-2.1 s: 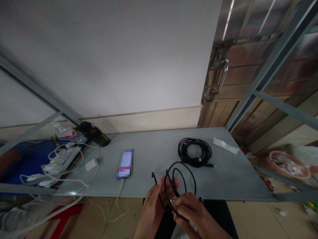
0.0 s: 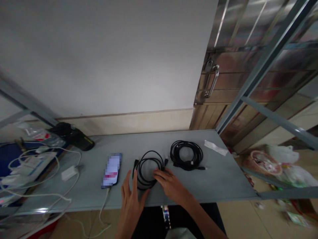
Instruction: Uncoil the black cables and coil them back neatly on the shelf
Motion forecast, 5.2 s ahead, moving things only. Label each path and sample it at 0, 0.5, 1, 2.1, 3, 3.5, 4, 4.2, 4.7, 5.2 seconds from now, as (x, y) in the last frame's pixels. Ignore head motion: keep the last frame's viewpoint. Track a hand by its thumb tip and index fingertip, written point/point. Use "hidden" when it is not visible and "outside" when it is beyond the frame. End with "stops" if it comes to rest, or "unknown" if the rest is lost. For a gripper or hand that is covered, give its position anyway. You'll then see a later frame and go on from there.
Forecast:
black cable: (150, 169) (146, 161) stops
black cable: (187, 155) (187, 155) (187, 155) (222, 134) (181, 189) (185, 189) (182, 189) (163, 191) (155, 196) (151, 172)
left hand: (145, 187)/(137, 172) (148, 183)/(146, 180) (148, 174)/(146, 167) (148, 178)/(148, 173) (138, 193)/(137, 181) (113, 198)/(112, 186) (125, 195)/(126, 183) (137, 193)/(139, 180) (143, 194)/(149, 186) (134, 171)/(136, 182)
right hand: (162, 183)/(151, 177) (170, 173)/(166, 166) (180, 166)/(180, 160) (237, 135)/(228, 147) (215, 184)/(207, 189) (259, 178)/(252, 181) (226, 180)/(218, 183) (187, 194)/(179, 192) (161, 224)/(150, 224) (150, 199)/(144, 192)

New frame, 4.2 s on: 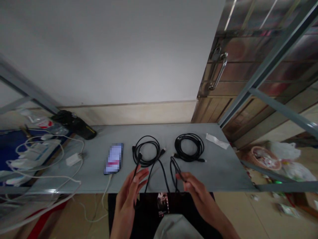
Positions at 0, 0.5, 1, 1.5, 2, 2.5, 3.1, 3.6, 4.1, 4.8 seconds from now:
black cable: (163, 179) (155, 184) (151, 161) (146, 152) stops
black cable: (189, 147) (189, 147) (189, 147) (189, 147) (189, 147) (189, 147) (192, 142) (196, 131) (216, 117) (189, 157)
left hand: (137, 179)/(139, 168) (143, 181)/(149, 174) (134, 159)/(137, 170) (139, 162)/(128, 154) (149, 167)/(149, 161) (149, 166)/(150, 162) (149, 166)/(149, 162) (148, 167)/(149, 162) (148, 167)/(149, 162) (180, 189)/(176, 173)
right hand: (186, 183)/(178, 181) (160, 208)/(150, 207) (150, 186)/(144, 180) (162, 165)/(154, 158) (187, 162)/(186, 154) (189, 160)/(188, 155) (196, 147)/(196, 149) (200, 130)/(199, 132) (241, 111)/(233, 119) (199, 162)/(198, 174)

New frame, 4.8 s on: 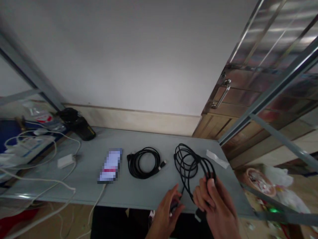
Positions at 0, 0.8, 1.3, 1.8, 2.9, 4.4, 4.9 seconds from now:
black cable: (194, 173) (191, 191) (176, 202) (173, 201) (180, 190) (152, 204) (151, 194)
left hand: (181, 208)/(178, 189) (173, 232)/(180, 220) (160, 190)/(158, 185) (170, 217)/(168, 200) (142, 198)/(144, 191) unknown
right hand: (209, 180)/(206, 193) (200, 191)/(199, 201) (174, 233)/(174, 217) unknown

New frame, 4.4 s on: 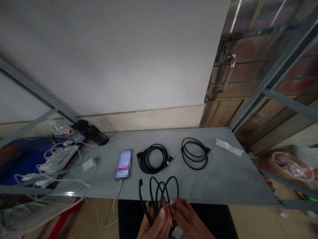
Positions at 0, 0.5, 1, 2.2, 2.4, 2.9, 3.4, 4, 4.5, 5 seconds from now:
black cable: (160, 197) (157, 188) (152, 160) (155, 149) stops
black cable: (195, 153) (195, 153) (195, 153) (195, 153) (195, 153) (202, 160) (181, 180) (186, 184) (177, 188) (177, 188)
right hand: (164, 237)/(162, 214) (166, 205)/(160, 204) (165, 162)/(156, 161) (192, 169)/(195, 170) (193, 169)/(196, 171) (199, 172)/(198, 172) (192, 194)/(183, 183) (214, 182)/(207, 182) (189, 194)/(182, 186) (186, 194)/(184, 188)

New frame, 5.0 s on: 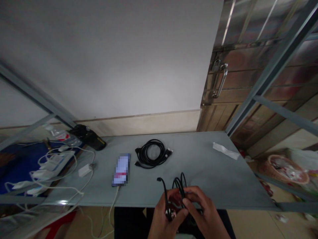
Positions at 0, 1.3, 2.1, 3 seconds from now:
black cable: (175, 193) (177, 188) (183, 183) (166, 179)
left hand: (186, 209)/(181, 193) (148, 187)/(151, 187) (138, 184)/(141, 181) (163, 167)/(173, 173)
right hand: (185, 199)/(182, 193) (226, 176)/(221, 177) (232, 179)/(228, 178) (167, 198)/(168, 188)

